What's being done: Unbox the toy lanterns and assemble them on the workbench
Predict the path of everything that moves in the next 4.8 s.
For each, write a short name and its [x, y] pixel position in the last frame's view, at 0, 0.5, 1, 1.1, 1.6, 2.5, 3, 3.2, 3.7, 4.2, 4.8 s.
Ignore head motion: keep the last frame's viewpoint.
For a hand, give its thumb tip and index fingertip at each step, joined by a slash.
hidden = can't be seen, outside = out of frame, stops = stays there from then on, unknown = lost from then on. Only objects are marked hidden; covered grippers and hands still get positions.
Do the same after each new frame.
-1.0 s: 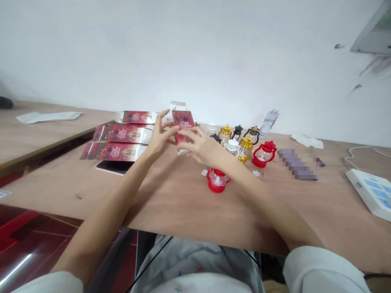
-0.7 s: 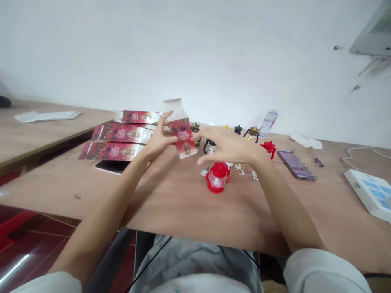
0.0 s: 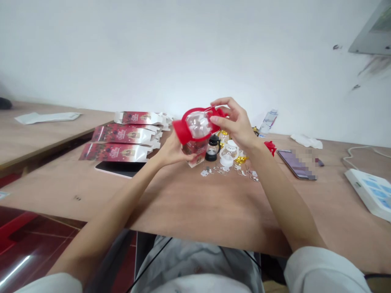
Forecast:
red printed cardboard box: [195, 150] [199, 143] [201, 147] [201, 147] [202, 147] [202, 147] [207, 152] [208, 152] [199, 151] [195, 149] [195, 148]
red toy lantern: [197, 125] [214, 121] [204, 130] [204, 131] [205, 129] [201, 138] [207, 147] [210, 150] hidden hidden hidden
left hand: [199, 156]/[193, 127] [198, 155]/[190, 127] [200, 156]/[192, 125] [200, 156]/[192, 125] [200, 156]/[196, 125] [198, 157]/[190, 124] [200, 162]/[200, 133] [201, 165]/[209, 142] [194, 153]/[187, 125] [190, 150]/[182, 125] [193, 150]/[182, 124]
right hand: [210, 119]/[209, 107] [220, 113]/[222, 97] [206, 125]/[202, 114] [205, 126]/[202, 115] [206, 126]/[195, 122] [220, 124]/[205, 116] [203, 129]/[196, 121] [209, 115]/[199, 117] [203, 125]/[189, 125] [204, 120]/[190, 118] [201, 128]/[191, 123]

